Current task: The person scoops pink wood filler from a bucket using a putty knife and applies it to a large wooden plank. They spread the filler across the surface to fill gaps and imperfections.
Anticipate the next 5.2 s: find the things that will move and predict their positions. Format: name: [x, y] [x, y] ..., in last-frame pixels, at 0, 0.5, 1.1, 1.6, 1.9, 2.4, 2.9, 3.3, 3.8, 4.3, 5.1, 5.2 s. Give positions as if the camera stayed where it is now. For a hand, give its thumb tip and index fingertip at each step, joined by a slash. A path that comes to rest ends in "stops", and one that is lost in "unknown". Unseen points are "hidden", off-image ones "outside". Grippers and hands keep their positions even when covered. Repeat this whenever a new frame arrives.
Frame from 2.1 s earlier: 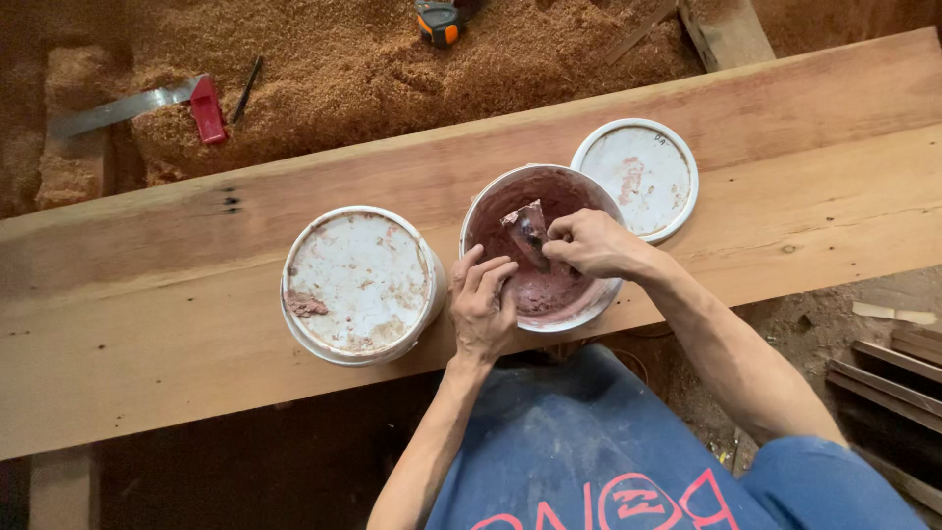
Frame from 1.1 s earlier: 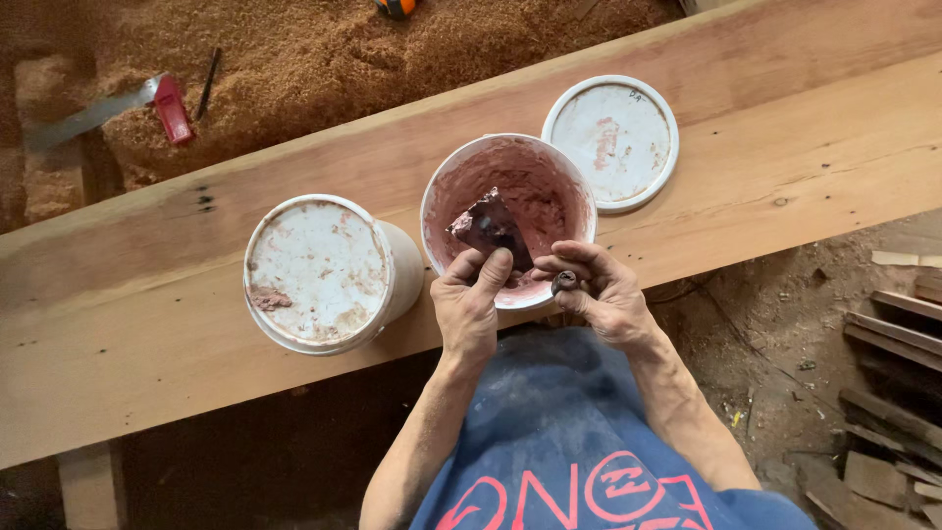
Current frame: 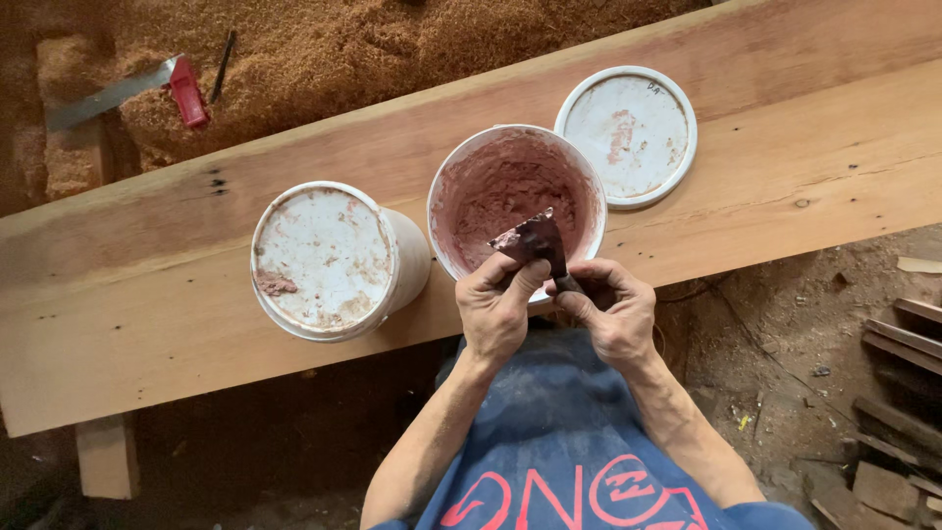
metal putty knife blade: [534, 244] [536, 244] [530, 238] [444, 229] [275, 341] [177, 458] [135, 455] [181, 378] [191, 379] [204, 399] [221, 399] [226, 401]
dark putty knife handle: [570, 287] [568, 300] [560, 296] [510, 297] [373, 371] [318, 393] [269, 413] [233, 428] [193, 461] [201, 462] [210, 461] [213, 460]
left hand: [542, 265]/[543, 260] [546, 266]/[545, 278] [539, 269]/[542, 267] [448, 270]/[460, 275] [292, 375]/[307, 357] [210, 458]/[236, 431] unknown
right hand: [565, 296]/[568, 269] [561, 304]/[570, 284] [559, 307]/[563, 287] [500, 286]/[497, 262] [347, 365]/[345, 352] unknown

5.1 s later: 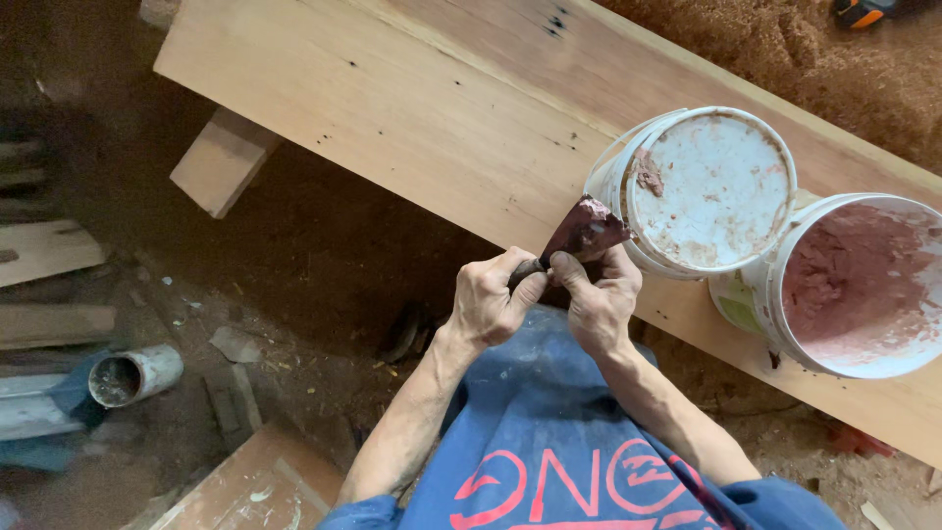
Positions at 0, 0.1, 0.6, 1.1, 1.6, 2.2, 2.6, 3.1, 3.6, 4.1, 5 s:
metal putty knife blade: [586, 233] [586, 238] [662, 233] [705, 247] [761, 281] [829, 410] [791, 399] [792, 376] [764, 338] [729, 430] outside
dark putty knife handle: [524, 272] [526, 272] [581, 270] [626, 265] [685, 288] [747, 363] [736, 351] [719, 345] hidden hidden outside
left hand: [546, 272]/[538, 264] [547, 274]/[538, 266] [603, 275]/[596, 255] [649, 272]/[651, 255] [694, 300]/[700, 279] [748, 375]/[768, 360] [741, 366]/[758, 352] [724, 357]/[742, 343] [688, 324]/[695, 320] [682, 403]/[670, 410] outside
right hand: [557, 255]/[568, 242] [558, 257]/[571, 245] [623, 259]/[646, 237] [677, 259]/[677, 249] [734, 286]/[718, 291] [794, 397]/[781, 393] [757, 376]/[764, 375] [758, 365]/[763, 364] [776, 365]/[814, 345] [738, 467]/[743, 451] outside

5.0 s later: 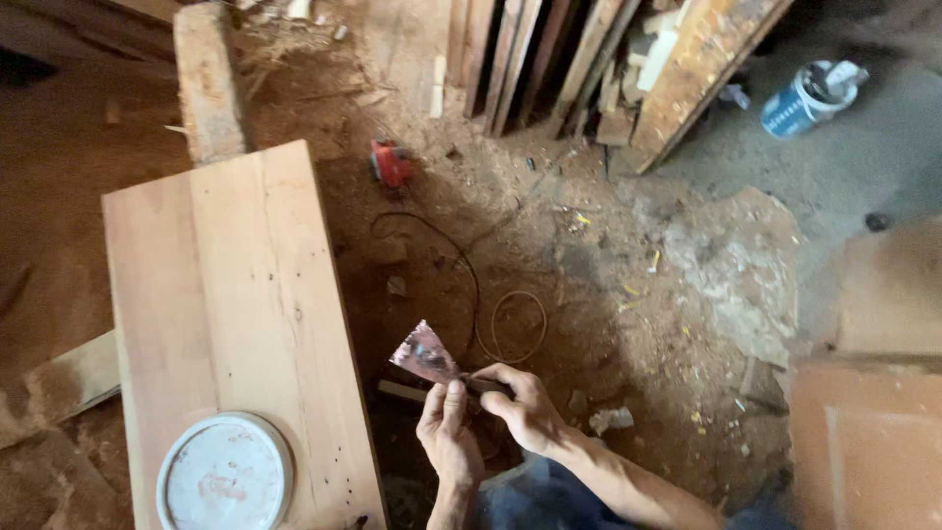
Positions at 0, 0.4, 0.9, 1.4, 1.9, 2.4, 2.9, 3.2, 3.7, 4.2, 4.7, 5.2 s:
metal putty knife blade: [425, 355] [473, 324] [394, 346] [217, 492] outside outside outside outside outside [239, 511] outside outside
dark putty knife handle: [486, 387] [531, 338] [442, 422] [336, 521] outside outside hidden hidden hidden hidden hidden hidden
left hand: [453, 385]/[463, 380] [504, 335]/[514, 339] [418, 364]/[426, 371] [242, 492]/[254, 474] outside outside outside outside outside outside outside outside
right hand: [488, 398]/[474, 382] [528, 345]/[517, 339] [443, 348]/[443, 357] [314, 445]/[303, 444] outside outside outside outside [222, 492]/[225, 488] [250, 495]/[249, 489] [249, 499]/[248, 495] [236, 521]/[239, 517]

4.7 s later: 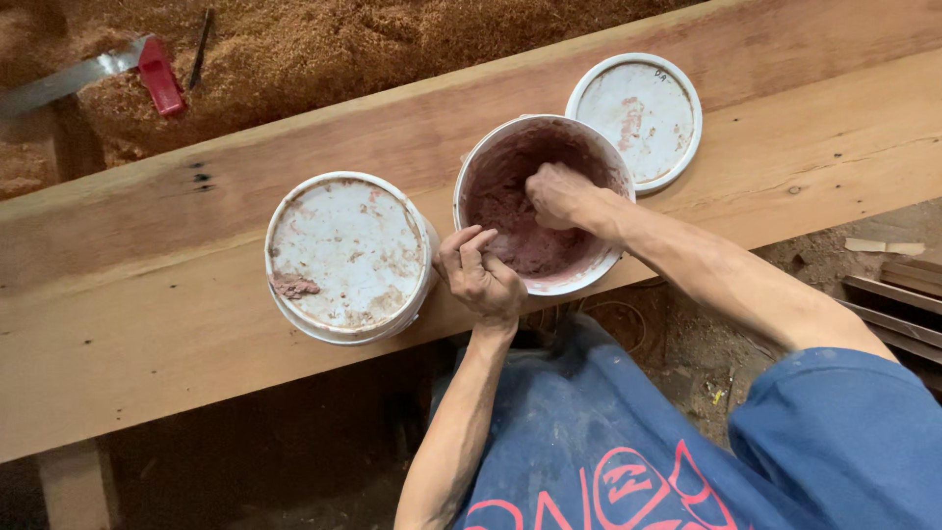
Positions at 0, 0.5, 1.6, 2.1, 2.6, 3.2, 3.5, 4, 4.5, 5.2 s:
metal putty knife blade: [511, 215] [506, 238] hidden [502, 246] [496, 247] [494, 194] [487, 147] [555, 131] [519, 135] [514, 140]
left hand: [482, 252]/[492, 234] [479, 254]/[490, 236] [474, 248]/[482, 234] [475, 251]/[486, 239] [471, 255]/[483, 244] [450, 223]/[454, 216] [442, 223]/[439, 215] [479, 239]/[493, 243] [475, 162]/[470, 147] [483, 169]/[482, 154]
right hand: [547, 211]/[548, 207] [547, 219]/[546, 218] [536, 210]/[532, 205] [524, 230]/[516, 229] [525, 239]/[526, 238] [508, 192]/[505, 194] [508, 143]/[499, 146] [584, 143]/[570, 141] [533, 136]/[539, 133] [506, 170]/[507, 164]

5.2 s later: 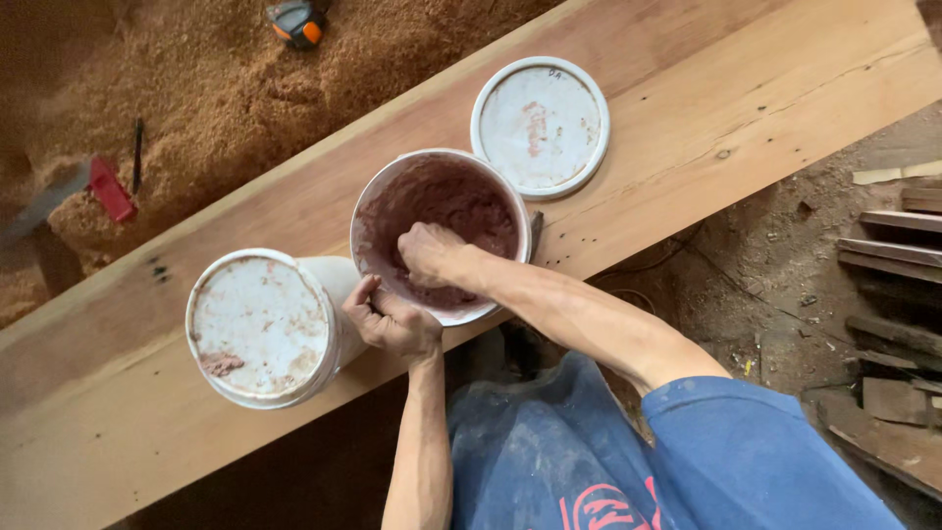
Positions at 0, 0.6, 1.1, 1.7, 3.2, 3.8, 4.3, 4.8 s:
metal putty knife blade: [410, 249] [405, 255] [425, 238] [290, 434] [184, 502] [82, 460] [44, 456] [1, 453]
left hand: [376, 292]/[372, 279] [373, 289]/[373, 279] [385, 314]/[374, 302] [224, 411]/[230, 413] [252, 446]/[244, 427] outside outside outside
right hand: [417, 271]/[419, 264] [421, 250]/[421, 251] [445, 251]/[443, 240] [308, 455]/[305, 438] [189, 524]/[191, 513] [89, 469]/[98, 460] unknown

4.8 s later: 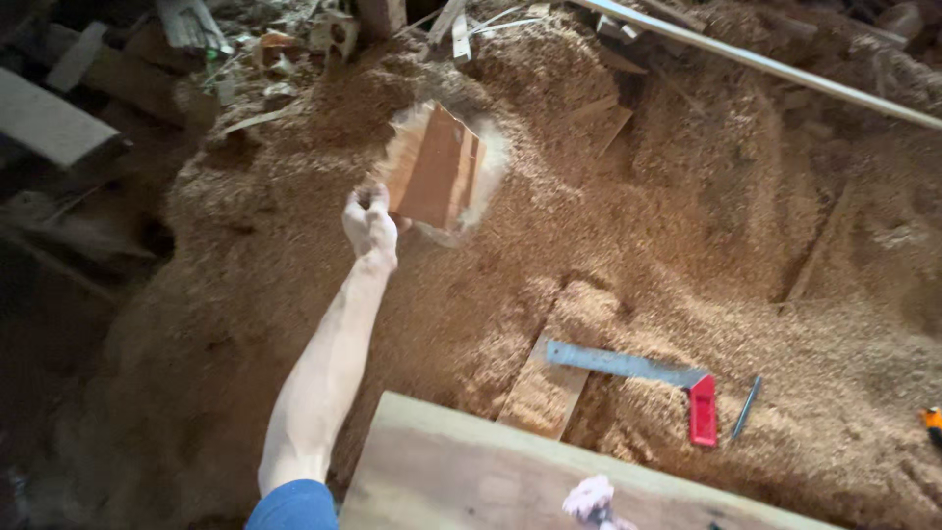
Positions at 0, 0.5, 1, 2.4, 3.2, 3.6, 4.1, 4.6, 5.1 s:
wood scrap with jagged edge: [433, 166] [487, 338] outside outside outside outside outside outside outside
left hand: [377, 182]/[380, 187] [452, 342]/[449, 331] outside outside outside outside outside outside outside

